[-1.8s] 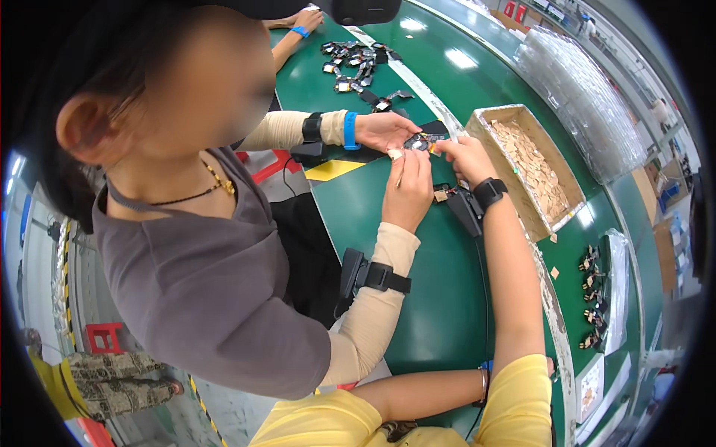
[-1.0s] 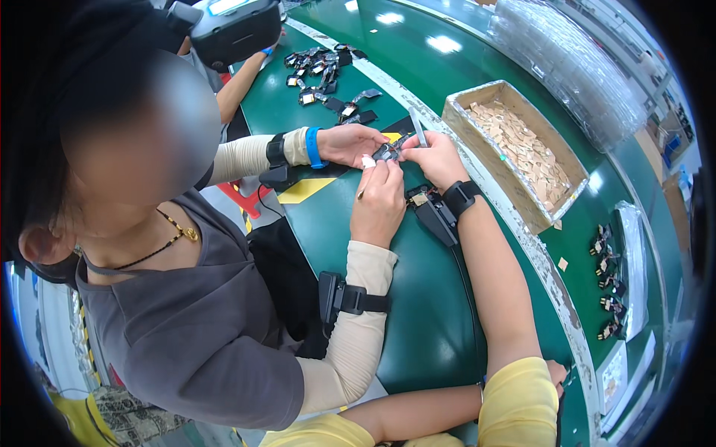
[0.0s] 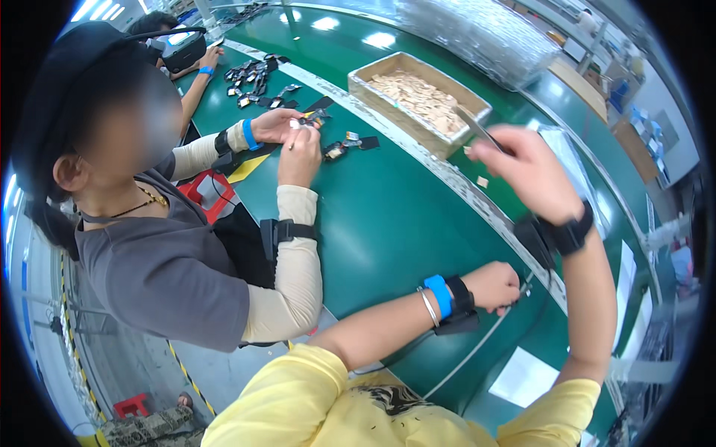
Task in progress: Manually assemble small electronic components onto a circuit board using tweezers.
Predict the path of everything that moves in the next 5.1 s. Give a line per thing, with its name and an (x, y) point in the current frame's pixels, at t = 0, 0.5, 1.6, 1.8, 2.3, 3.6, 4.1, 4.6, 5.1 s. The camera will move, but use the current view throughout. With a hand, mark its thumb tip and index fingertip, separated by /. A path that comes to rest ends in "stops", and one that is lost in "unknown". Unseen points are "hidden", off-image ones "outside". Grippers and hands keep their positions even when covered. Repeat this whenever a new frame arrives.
metal tweezers: (479, 129) (603, 384) (559, 417) (559, 418) (543, 421) (560, 415) (545, 427) (541, 405) (537, 403)
black watch case with circuit board: (521, 293) (509, 285) (544, 398) (544, 398) (548, 395) (529, 402) (527, 397) (523, 396) (527, 387)
left hand: (512, 292)/(507, 303) (509, 286)/(512, 291) (540, 400)/(553, 384) (541, 404)/(551, 386) (544, 400)/(557, 384) (541, 395)/(543, 395) (532, 389)/(527, 396) (526, 390)/(523, 395) (525, 385)/(524, 389)
right hand: (478, 153)/(480, 163) (611, 380)/(596, 377) (548, 415)/(558, 412) (548, 415)/(558, 413) (536, 416)/(544, 419) (549, 397)/(558, 389) (543, 397)/(552, 394) (533, 396)/(542, 388) (534, 396)/(540, 396)

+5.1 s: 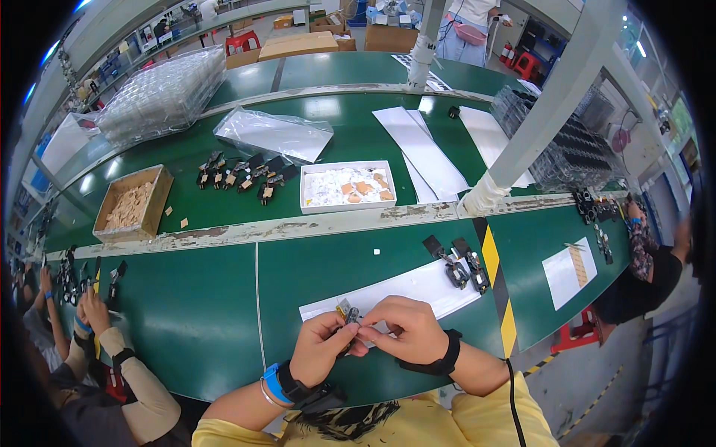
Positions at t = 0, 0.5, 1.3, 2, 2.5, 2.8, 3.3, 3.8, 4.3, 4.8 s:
metal tweezers: (378, 332) (380, 332) (402, 310) (399, 324) (382, 353) (380, 356) (383, 355) (381, 349) (440, 285) (460, 259)
black watch case with circuit board: (349, 329) (352, 331) (355, 334) (368, 337) (371, 326) (372, 324) (370, 326) (369, 321) (329, 307) (167, 272)
left hand: (351, 326)/(358, 330) (357, 329)/(359, 336) (354, 322)/(365, 319) (359, 336)/(379, 325) (363, 335)/(379, 314) (368, 337)/(381, 314) (363, 337)/(373, 324) (363, 336)/(366, 320) (317, 304)/(330, 301) (163, 281)/(160, 274)
right hand: (366, 330)/(370, 325) (373, 329)/(372, 320) (372, 323)/(367, 314) (375, 327)/(366, 323) (390, 324)/(377, 321) (387, 325)/(378, 323) (382, 330)/(376, 327) (375, 328)/(380, 325) (424, 283)/(438, 279) (453, 279)/(467, 257)

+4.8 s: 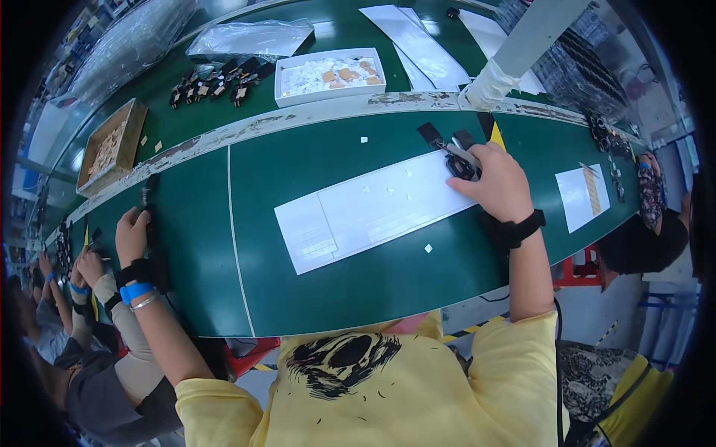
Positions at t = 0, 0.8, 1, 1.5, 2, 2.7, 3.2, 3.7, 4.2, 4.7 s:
metal tweezers: (464, 155) (405, 200) (388, 212) (388, 223) (399, 213) (393, 223) (398, 234) (392, 240) (460, 206) (411, 220)
black watch case with circuit board: (147, 203) (138, 217) stops
black watch case with circuit board: (460, 165) (314, 199) (314, 198) (311, 200) (344, 212) (345, 214) (349, 215) (348, 215) (349, 224) (337, 238)
left hand: (143, 214)/(141, 208) (317, 200)/(328, 191) (317, 203)/(328, 194) (301, 205)/(327, 186) (332, 222)/(356, 188) (336, 226)/(354, 192) (339, 228)/(356, 189) (338, 227)/(355, 188) (331, 221)/(352, 189) (326, 219)/(356, 212)
right hand: (456, 177)/(472, 154) (394, 192)/(382, 206) (382, 202)/(370, 218) (368, 236)/(367, 227) (388, 219)/(395, 206) (376, 229)/(376, 215) (378, 237)/(381, 227) (375, 241)/(375, 234) (405, 204)/(406, 182) (369, 230)/(359, 197)

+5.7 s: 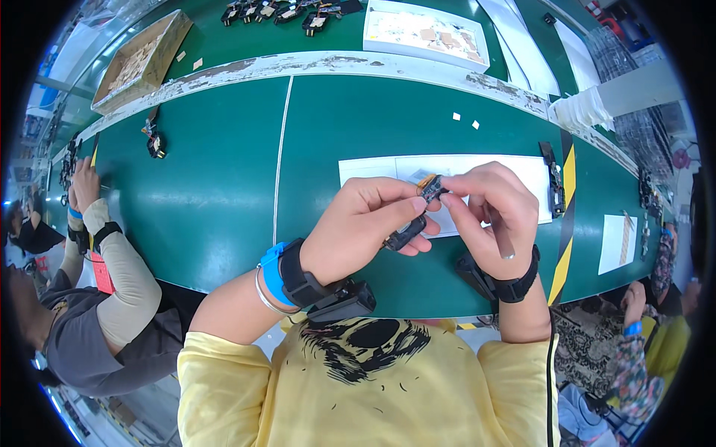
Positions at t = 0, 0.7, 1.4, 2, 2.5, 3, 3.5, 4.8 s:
metal tweezers: (500, 232) (416, 255) (425, 228) (486, 211) (498, 185) (509, 160) hidden (452, 210)
black watch case with circuit board: (411, 223) (399, 207) (402, 196) (443, 195) (450, 171) (433, 186) (438, 217) (402, 189)
left hand: (421, 198)/(437, 207) (408, 205)/(411, 209) (404, 201)/(407, 195) (450, 208)/(442, 201) (453, 175)/(442, 177) (443, 169)/(439, 178) (437, 208)/(454, 192) (386, 184)/(404, 180)
right hand: (452, 200)/(450, 183) (427, 214)/(430, 205) (426, 206)/(433, 196) (463, 198)/(468, 198) (478, 164)/(485, 162) (465, 164)/(466, 159) (457, 201)/(459, 192) (446, 192)/(460, 186)

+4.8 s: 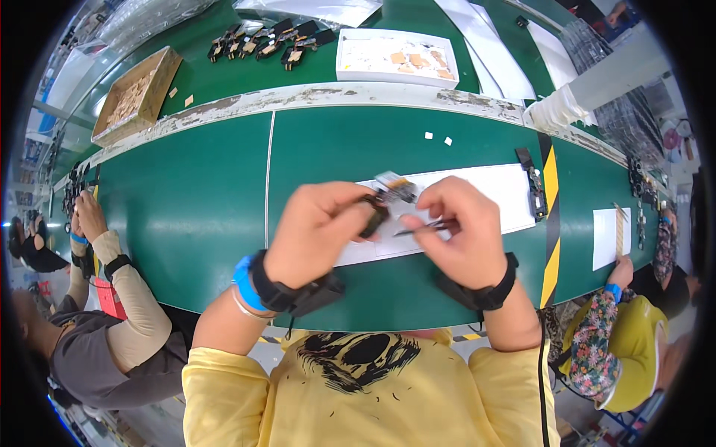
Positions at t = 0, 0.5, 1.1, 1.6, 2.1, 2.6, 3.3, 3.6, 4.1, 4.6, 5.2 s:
metal tweezers: (425, 228) (446, 111) (514, 192) (472, 246) (480, 212) (557, 177) (565, 178) (543, 185) (462, 107) (514, 41) outside
black watch case with circuit board: (375, 212) (194, 191) (184, 192) stops
black watch case with circuit board: (536, 197) (536, 197) (536, 197) (536, 197) (536, 197) (536, 197) (536, 197) (539, 202) (471, 134) (424, 114) (426, 115)
small white paper square: (428, 135) (428, 135) (428, 135) (418, 129) (419, 133) (425, 143) (432, 155) hidden hidden hidden hidden
left hand: (361, 209)/(379, 203) (189, 185)/(195, 180) (391, 150)/(392, 136) (416, 126)/(418, 116) (412, 128)/(410, 125) (409, 121)/(404, 119) (422, 152)/(420, 154) (433, 209)/(430, 208) (454, 131)/(467, 125) (430, 129)/(441, 123) (422, 111)/(437, 113)
right hand: (419, 211)/(431, 204) (450, 138)/(453, 134) (504, 219)/(504, 208) (472, 265)/(481, 261) (487, 218)/(487, 210) (550, 186)/(550, 187) (554, 187)/(553, 196) (530, 195)/(539, 204) (466, 121)/(475, 138) (518, 46)/(527, 39) (501, 5)/(498, 14)

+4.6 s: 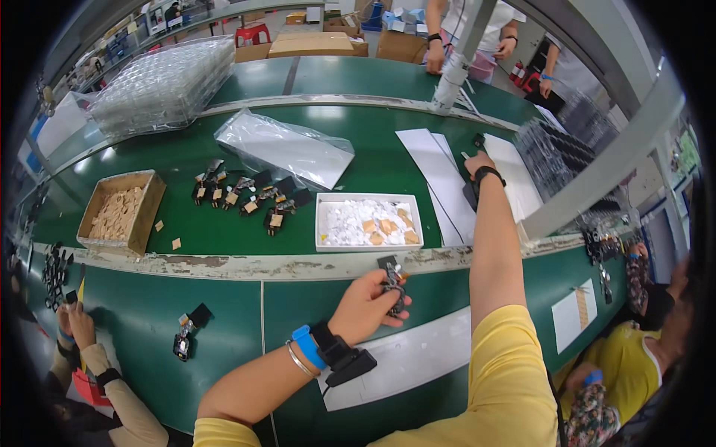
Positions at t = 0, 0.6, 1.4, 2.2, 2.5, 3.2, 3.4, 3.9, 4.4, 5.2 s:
metal tweezers: (467, 158) (460, 132) (411, 340) (418, 345) (405, 361) (412, 355) (416, 354) (418, 361) (423, 365) (428, 387)
black watch case with circuit board: (393, 295) (393, 297) (363, 396) (326, 371) (323, 367) (329, 368) (328, 372) (331, 375) (336, 373) (371, 386)
left hand: (397, 293)/(406, 283) (390, 283)/(402, 278) (360, 361)/(382, 364) (330, 345)/(344, 345) (330, 342)/(341, 341) (333, 348)/(343, 350) (334, 352)/(344, 353) (344, 348)/(352, 351) (343, 356)/(355, 341) (373, 388)/(380, 350)
right hand: (471, 163)/(479, 151) (457, 143)/(454, 151) (389, 367)/(394, 359) (414, 340)/(402, 347) (387, 370)/(389, 365) (393, 364)/(390, 353) (397, 364)/(397, 352) (397, 369)/(398, 362) (409, 370)/(415, 364) (406, 389)/(411, 383)

